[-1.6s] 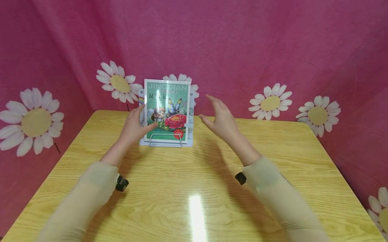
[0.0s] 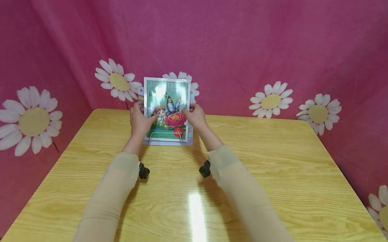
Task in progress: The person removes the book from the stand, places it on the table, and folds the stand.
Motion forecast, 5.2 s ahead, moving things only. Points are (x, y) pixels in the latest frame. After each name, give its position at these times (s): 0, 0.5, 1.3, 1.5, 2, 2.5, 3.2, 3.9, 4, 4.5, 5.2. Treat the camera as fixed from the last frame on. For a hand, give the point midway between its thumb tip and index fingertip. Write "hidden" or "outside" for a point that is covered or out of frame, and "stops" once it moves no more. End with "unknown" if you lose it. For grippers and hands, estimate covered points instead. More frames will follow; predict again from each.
green illustrated book: (167, 110) (167, 109) (167, 109) (167, 107) (167, 102) (167, 94) (166, 81) (174, 73) (176, 73) (188, 75) (213, 99)
left hand: (155, 109) (155, 108) (153, 108) (152, 106) (151, 101) (149, 94) (147, 83) (151, 78) (152, 77) (161, 82) (183, 104)
right hand: (189, 109) (191, 111) (193, 109) (193, 108) (193, 102) (194, 96) (195, 84) (205, 78) (207, 78) (221, 81) (246, 100)

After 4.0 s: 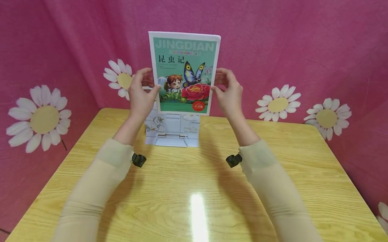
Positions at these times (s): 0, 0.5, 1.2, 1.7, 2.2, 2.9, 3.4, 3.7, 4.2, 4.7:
green illustrated book: (184, 75) (197, 77) (222, 101) (239, 123) (251, 136) (257, 145) (258, 149) stops
left hand: (161, 78) (170, 84) (191, 105) (210, 122) (223, 133) (231, 140) (234, 143) stops
right hand: (215, 80) (229, 83) (255, 103) (268, 121) (278, 129) (281, 137) (278, 141) (278, 144) (275, 143) (273, 143)

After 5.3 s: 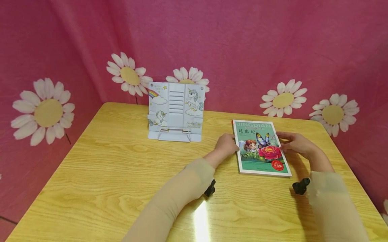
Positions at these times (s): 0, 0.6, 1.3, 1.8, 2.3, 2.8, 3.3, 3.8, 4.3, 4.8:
left hand: (237, 141) (238, 138) (231, 130) (214, 123) (192, 116) (169, 113) (157, 111) (155, 110) (155, 107) (156, 105)
right hand: (275, 139) (278, 132) (272, 121) (258, 118) (242, 119) (226, 118) (215, 118) (206, 116) (205, 111) (203, 109)

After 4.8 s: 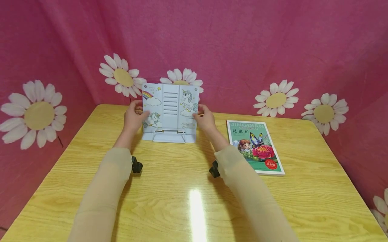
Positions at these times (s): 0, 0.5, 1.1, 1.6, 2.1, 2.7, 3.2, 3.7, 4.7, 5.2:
pale blue unicorn book stand: (170, 113) (171, 113) (171, 113) (173, 115) (175, 116) (177, 119) (179, 121) (180, 122) (185, 127) (188, 129)
left hand: (150, 106) (149, 108) (150, 109) (151, 112) (152, 114) (155, 119) (157, 122) (159, 125) (165, 134) (169, 138)
right hand: (197, 110) (198, 110) (198, 110) (200, 110) (201, 111) (203, 111) (205, 113) (206, 113) (210, 114) (211, 114)

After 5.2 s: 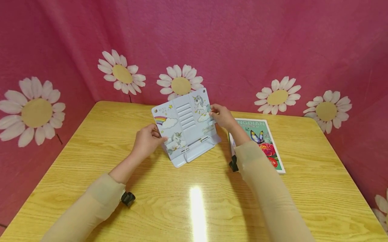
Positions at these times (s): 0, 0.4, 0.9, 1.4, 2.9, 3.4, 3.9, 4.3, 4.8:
left hand: (168, 136) (171, 139) (170, 135) (165, 119) (166, 120) (167, 122) (168, 124) (169, 125) (170, 128)
right hand: (211, 112) (211, 112) (211, 111) (205, 121) (194, 123) stops

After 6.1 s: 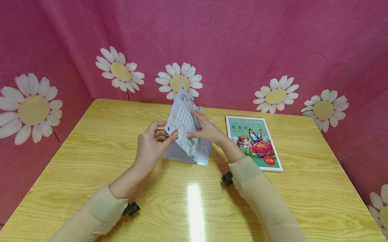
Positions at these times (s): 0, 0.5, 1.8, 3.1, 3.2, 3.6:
pale blue unicorn book stand: (186, 128) (186, 128) (192, 131) (197, 132) stops
left hand: (176, 130) (177, 131) (189, 126) (198, 124) (195, 124) (191, 123)
right hand: (191, 122) (191, 122) (203, 131) (201, 135) (201, 135) (205, 136)

